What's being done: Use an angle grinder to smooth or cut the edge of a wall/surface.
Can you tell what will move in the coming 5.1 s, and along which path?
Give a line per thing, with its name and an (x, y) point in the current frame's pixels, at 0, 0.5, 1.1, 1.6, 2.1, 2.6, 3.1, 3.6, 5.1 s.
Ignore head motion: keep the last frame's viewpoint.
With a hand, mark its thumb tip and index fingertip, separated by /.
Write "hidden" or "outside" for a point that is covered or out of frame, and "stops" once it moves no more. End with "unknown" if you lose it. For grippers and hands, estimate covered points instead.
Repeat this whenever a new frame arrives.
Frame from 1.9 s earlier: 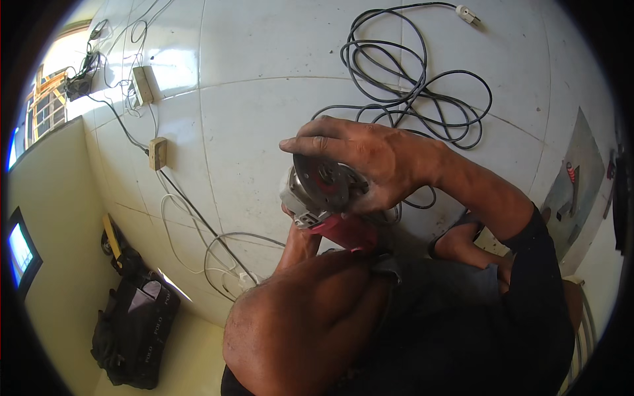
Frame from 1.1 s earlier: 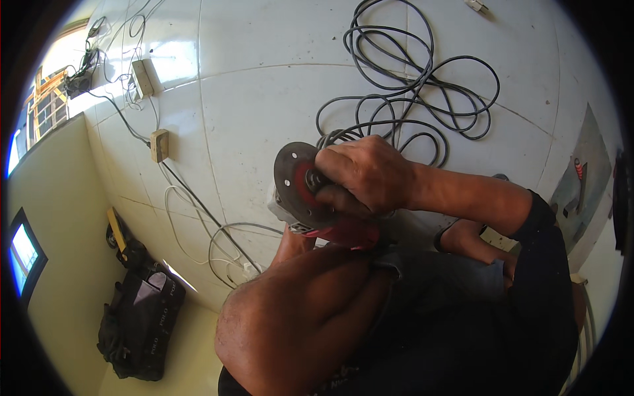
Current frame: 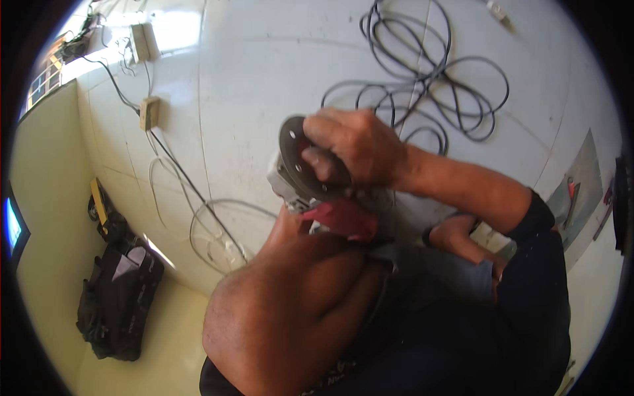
red angle grinder: (325, 201) (332, 195) (339, 188) (345, 174) (325, 128) (326, 120) (312, 112) (338, 120) (349, 135)
left hand: (401, 308)/(405, 281) (374, 325)/(384, 297) (294, 174)/(346, 127) (280, 151)/(359, 123) (251, 120)/(318, 93) (333, 135)/(337, 107) (304, 141)/(330, 101) (341, 153)/(365, 118) (340, 137)/(360, 113)
right hand: (306, 174)/(323, 154) (363, 193)/(298, 115) (368, 181)/(316, 107) (377, 128)/(348, 93) (364, 169)/(355, 135) (340, 94)/(338, 31) (349, 17)/(337, 4) (366, 98)/(343, 27) (384, 122)/(356, 33)

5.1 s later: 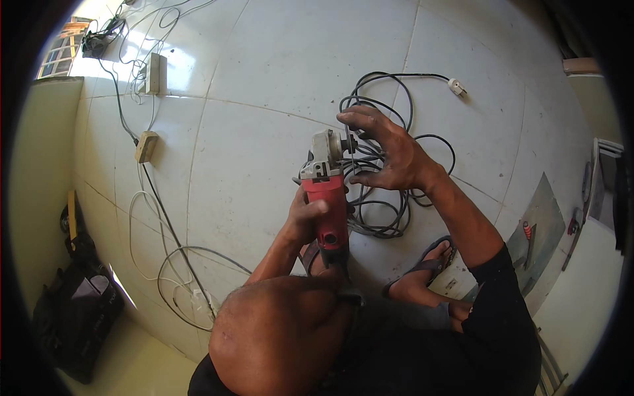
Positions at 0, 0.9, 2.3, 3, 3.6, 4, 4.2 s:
red angle grinder: (327, 195) (324, 222) (324, 224) (314, 224) stops
left hand: (320, 196)/(336, 179) (298, 196)/(340, 187) (295, 193)/(338, 188) (268, 186)/(323, 183) (265, 186)/(322, 182) (281, 184)/(334, 183) (281, 190)/(332, 186)
right hand: (355, 186)/(343, 115) (350, 213)/(334, 142) (343, 220)/(326, 145) (337, 185)/(344, 173) (337, 182)/(339, 167) (360, 168)/(339, 143) (357, 172)/(322, 149)

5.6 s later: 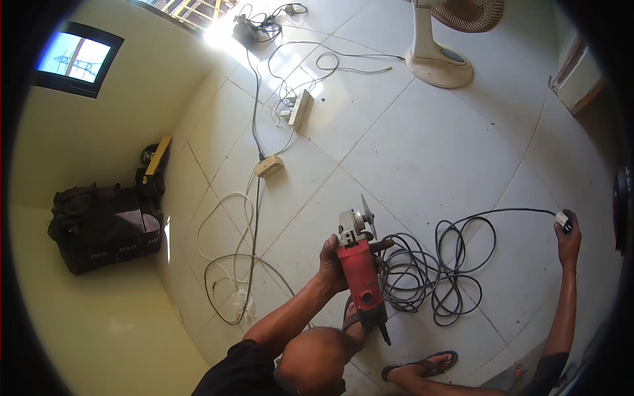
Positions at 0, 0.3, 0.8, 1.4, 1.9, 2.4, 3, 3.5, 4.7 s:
red angle grinder: (359, 265) (370, 281) hidden (137, 147) (180, 161) (193, 154) (210, 164) (256, 168) (241, 173)
white plug on black cord: (563, 220) (607, 255) hidden (178, 73) (253, 120) (192, 117) (283, 148) (277, 156) (262, 153)
beige power socket block: (268, 166) (268, 166) (268, 166) (268, 166) (268, 166) (268, 166) (295, 186) stops
left hand: (329, 235)/(374, 230) (339, 224)/(400, 241) (45, 139)/(221, 83) (130, 144)/(150, 150) (180, 147)/(188, 155) (200, 142)/(203, 150) (213, 158)/(221, 166) (258, 164)/(268, 169) (245, 167)/(250, 173)
right hand: (556, 226)/(560, 213) (610, 251)/(609, 242) unknown

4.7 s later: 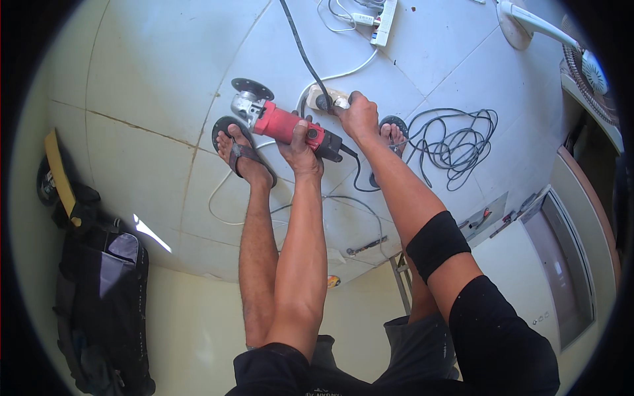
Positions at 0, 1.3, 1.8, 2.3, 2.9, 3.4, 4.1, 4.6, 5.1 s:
red angle grinder: (282, 125) (184, 210) hidden hidden hidden hidden hidden hidden hidden
left hand: (303, 122)/(286, 115) (194, 213)/(210, 186) unknown
right hand: (333, 111)/(349, 103) (327, 117)/(342, 106) outside unknown

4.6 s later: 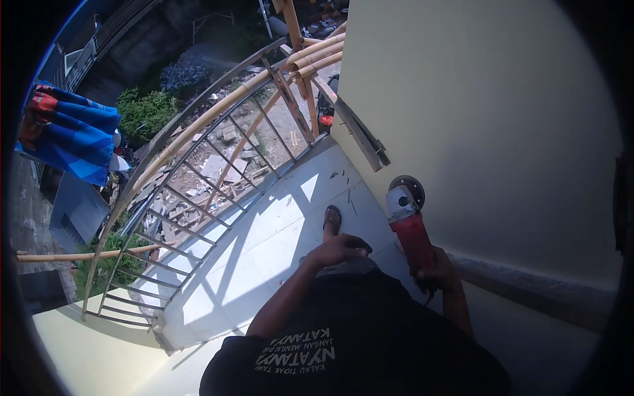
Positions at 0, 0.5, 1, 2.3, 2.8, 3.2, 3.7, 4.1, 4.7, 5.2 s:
red angle grinder: (412, 235) (344, 135) (334, 97) (349, 91) stops
left hand: (365, 251)/(365, 248) (359, 139)/(353, 145) (349, 138)/(361, 138) (353, 100)/(358, 111) stops
right hand: (418, 276)/(412, 257) (346, 168)/(362, 145) (328, 119)/(347, 107) (351, 107)/(364, 107) stops

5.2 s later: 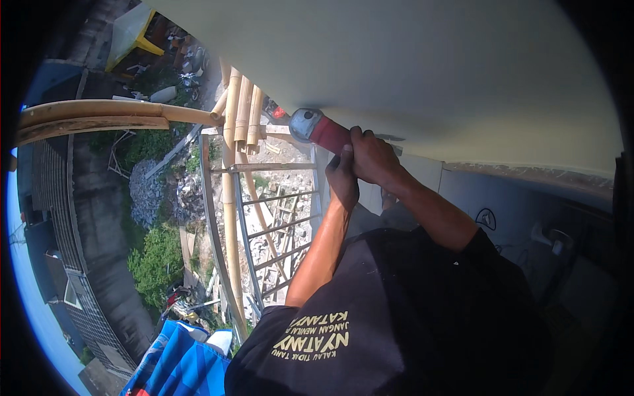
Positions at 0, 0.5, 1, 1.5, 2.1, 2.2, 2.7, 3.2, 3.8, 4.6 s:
red angle grinder: (330, 136) (325, 151) (322, 161) (314, 163) (319, 158) (327, 156) (319, 148) (318, 145) stops
left hand: (345, 147)/(356, 147) (342, 147)/(351, 150) (342, 157)/(346, 161) (332, 169)/(326, 173) (339, 174)/(324, 170) (347, 174)/(332, 171) (341, 264)/(324, 262) (321, 307)/(314, 311) (323, 301)/(314, 302) (322, 299)/(313, 299)
right hand: (352, 155)/(360, 140) (353, 171)/(358, 153) (345, 186)/(351, 159) (325, 197)/(334, 171) (321, 183)/(328, 165) (330, 176)/(335, 162) (322, 174)/(329, 149) (319, 168)/(326, 145) unknown

